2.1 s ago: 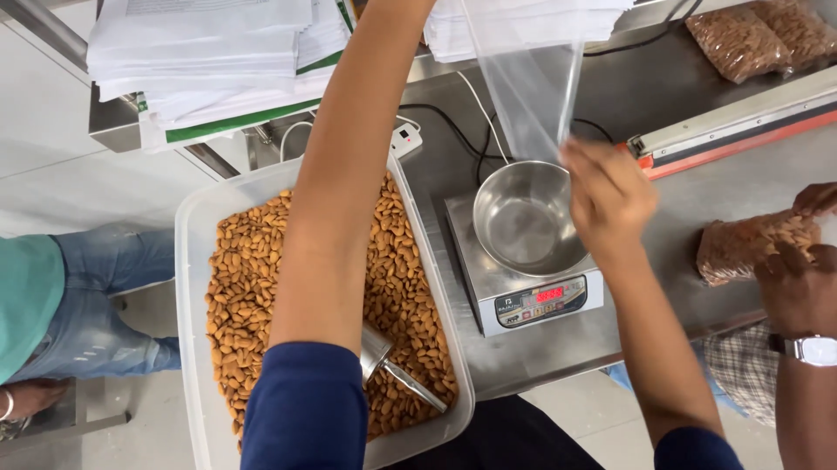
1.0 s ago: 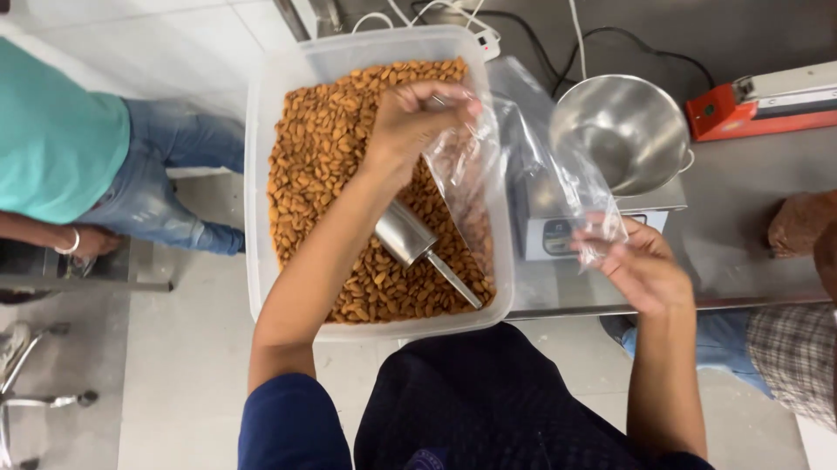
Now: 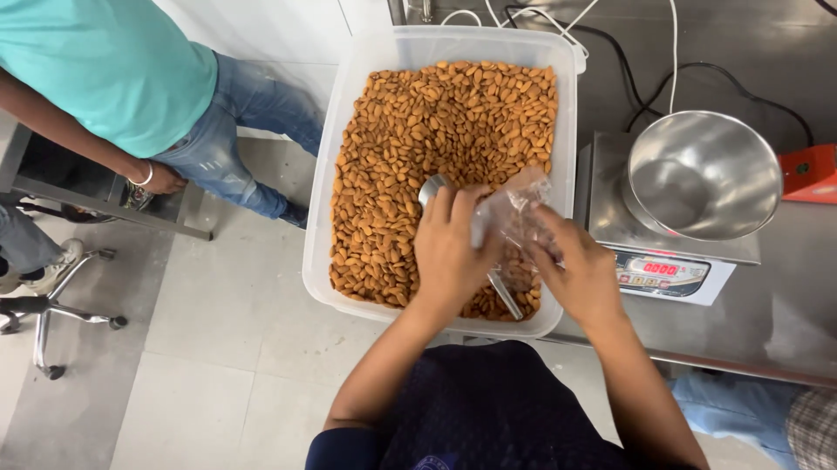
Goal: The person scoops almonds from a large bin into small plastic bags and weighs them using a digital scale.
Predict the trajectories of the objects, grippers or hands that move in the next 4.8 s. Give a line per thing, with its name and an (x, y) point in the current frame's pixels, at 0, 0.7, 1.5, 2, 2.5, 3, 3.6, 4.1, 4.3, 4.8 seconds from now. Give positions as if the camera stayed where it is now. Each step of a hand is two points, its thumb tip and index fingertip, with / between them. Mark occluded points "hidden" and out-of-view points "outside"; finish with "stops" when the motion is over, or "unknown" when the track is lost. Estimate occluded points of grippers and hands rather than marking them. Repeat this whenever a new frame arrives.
clear plastic bag: (515, 228) (479, 108) (454, 164) (475, 190) (509, 183) (503, 173) (499, 182) (595, 171) (700, 157) (751, 165)
left hand: (490, 226)/(480, 188) (407, 116)/(405, 89) (414, 169)/(417, 160) (422, 152)/(429, 163) (474, 200)/(458, 168) (504, 215)/(506, 200) (469, 183)/(472, 159) (564, 152)/(570, 129) (662, 131)/(670, 110) (710, 120)/(726, 103)
right hand: (534, 244)/(542, 207) (547, 130)/(530, 109) (526, 154)/(520, 140) (537, 166)/(535, 184) (544, 178)/(575, 157) (465, 187)/(468, 164) (487, 188)/(490, 191) (620, 220)/(692, 188) (728, 198)/(777, 193) outside

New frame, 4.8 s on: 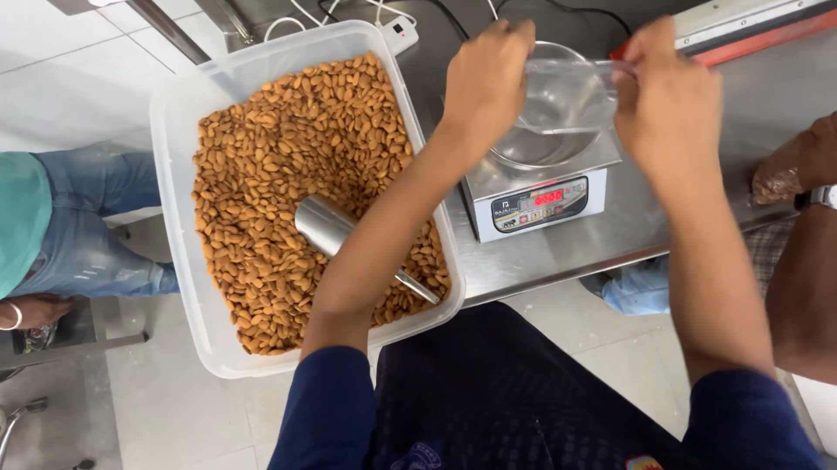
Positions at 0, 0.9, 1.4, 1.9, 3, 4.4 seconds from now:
clear plastic bag: (565, 98) (564, 83) (559, 94) (556, 131) (572, 125) (572, 125)
left hand: (516, 71)/(518, 52) (529, 77)/(538, 54) (528, 92)/(529, 75) (518, 150)/(516, 128) (262, 292)/(251, 285) (237, 254)/(231, 255)
right hand: (621, 74)/(640, 53) (594, 98)/(577, 42) (562, 113)/(569, 66) (586, 126)/(597, 109) (593, 167)/(599, 150) (407, 276)/(391, 260)

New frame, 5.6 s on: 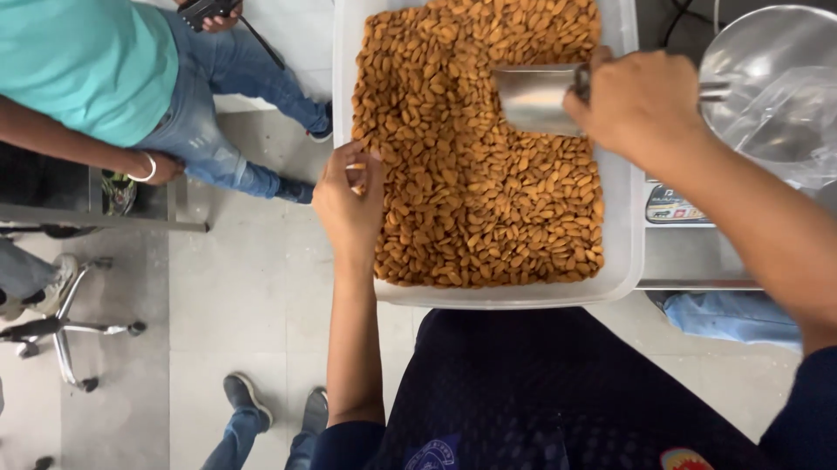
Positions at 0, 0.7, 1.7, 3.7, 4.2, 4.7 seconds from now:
metal scoop: (547, 99) (528, 181) (500, 197) (520, 187) (522, 191) (556, 174)
right hand: (564, 97)/(613, 83) (546, 183)/(588, 194) (514, 212)/(535, 227) (556, 214)/(565, 228) (561, 218)/(573, 236) (595, 215)/(602, 241)

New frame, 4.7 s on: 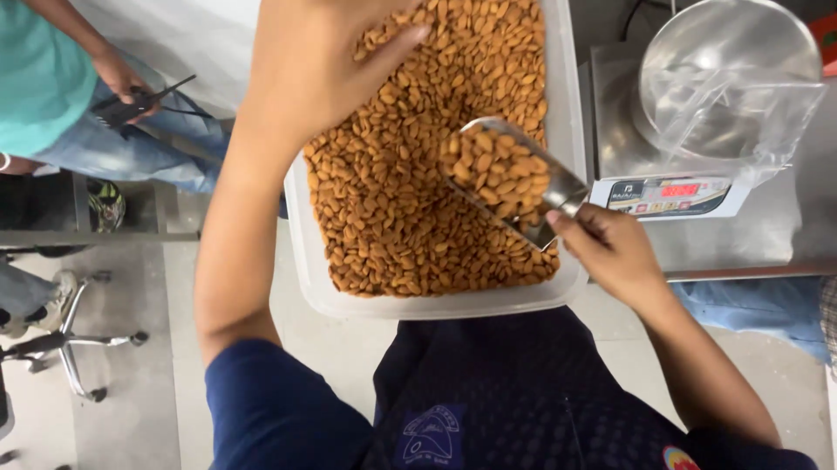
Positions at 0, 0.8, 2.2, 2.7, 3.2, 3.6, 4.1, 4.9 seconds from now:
clear plastic bag: (735, 124) (735, 124) (711, 98) (699, 107) (699, 90) stops
metal scoop: (513, 180) (563, 197) (761, 154) (682, 150) (602, 146) (537, 143) (469, 185) (449, 164)
left hand: (422, 31)/(402, 9) (436, 122)/(429, 111) (672, 123)/(645, 133) (668, 133)/(647, 138) (602, 132)/(562, 147) (362, 153)/(344, 168) (319, 189)/(313, 195) (316, 184)/(308, 182)
right hand: (552, 223)/(563, 247) (603, 240)/(613, 272) (815, 186)/(810, 230) unknown

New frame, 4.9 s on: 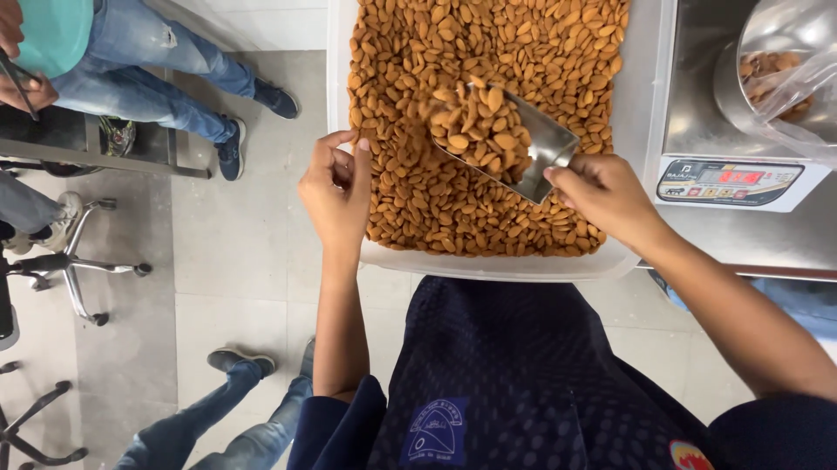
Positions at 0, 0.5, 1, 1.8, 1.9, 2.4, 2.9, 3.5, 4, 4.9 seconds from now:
clear plastic bag: (791, 85) (791, 85) (791, 85) outside outside (832, 102) (805, 89) stops
metal scoop: (504, 137) (542, 135) (643, 137) outside outside (822, 180) (789, 187) (561, 136) (519, 145) (602, 111)
left hand: (363, 143)/(354, 140) (362, 145)/(354, 141) (464, 94)/(455, 86) (779, 113)/(754, 111) (783, 109)/(760, 112) (793, 112)/(766, 113) (659, 113)/(629, 114) (387, 140)/(378, 143) (386, 133)/(381, 133) (436, 129)/(434, 125)
right hand: (550, 173)/(560, 199) (595, 178)/(608, 212) (697, 194)/(701, 229) outside outside unknown

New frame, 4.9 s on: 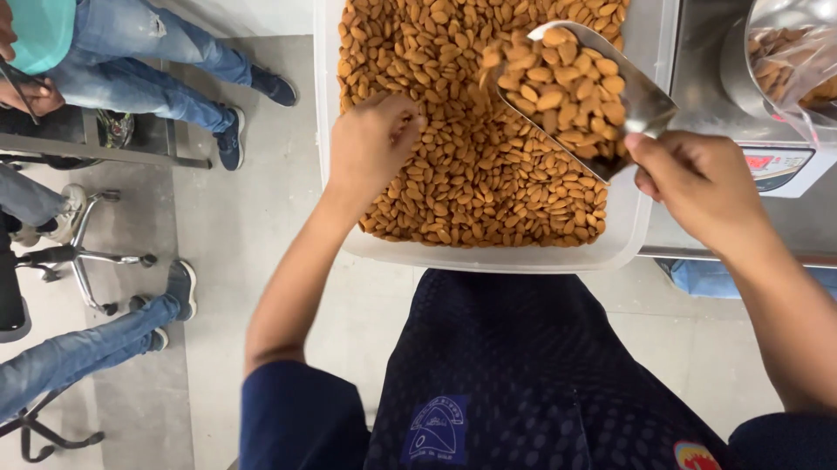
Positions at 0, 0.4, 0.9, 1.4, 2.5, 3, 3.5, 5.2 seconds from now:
clear plastic bag: (798, 76) (798, 76) (798, 76) (798, 76) (798, 76) outside outside (786, 47)
metal scoop: (579, 98) (620, 131) (609, 144) (599, 143) (836, 194) outside outside outside
single almond: hidden hidden (518, 151) (474, 67) hidden hidden hidden hidden
left hand: (416, 117)/(413, 113) (443, 109)/(432, 106) (506, 139)/(504, 149) (454, 97)/(465, 84) (748, 120)/(694, 116) (823, 80)/(784, 91) (808, 68)/(764, 82) outside/(734, 6)
right hand: (631, 140)/(642, 186) (664, 178)/(671, 223) (650, 187)/(658, 228) (643, 184)/(649, 221) outside outside outside outside

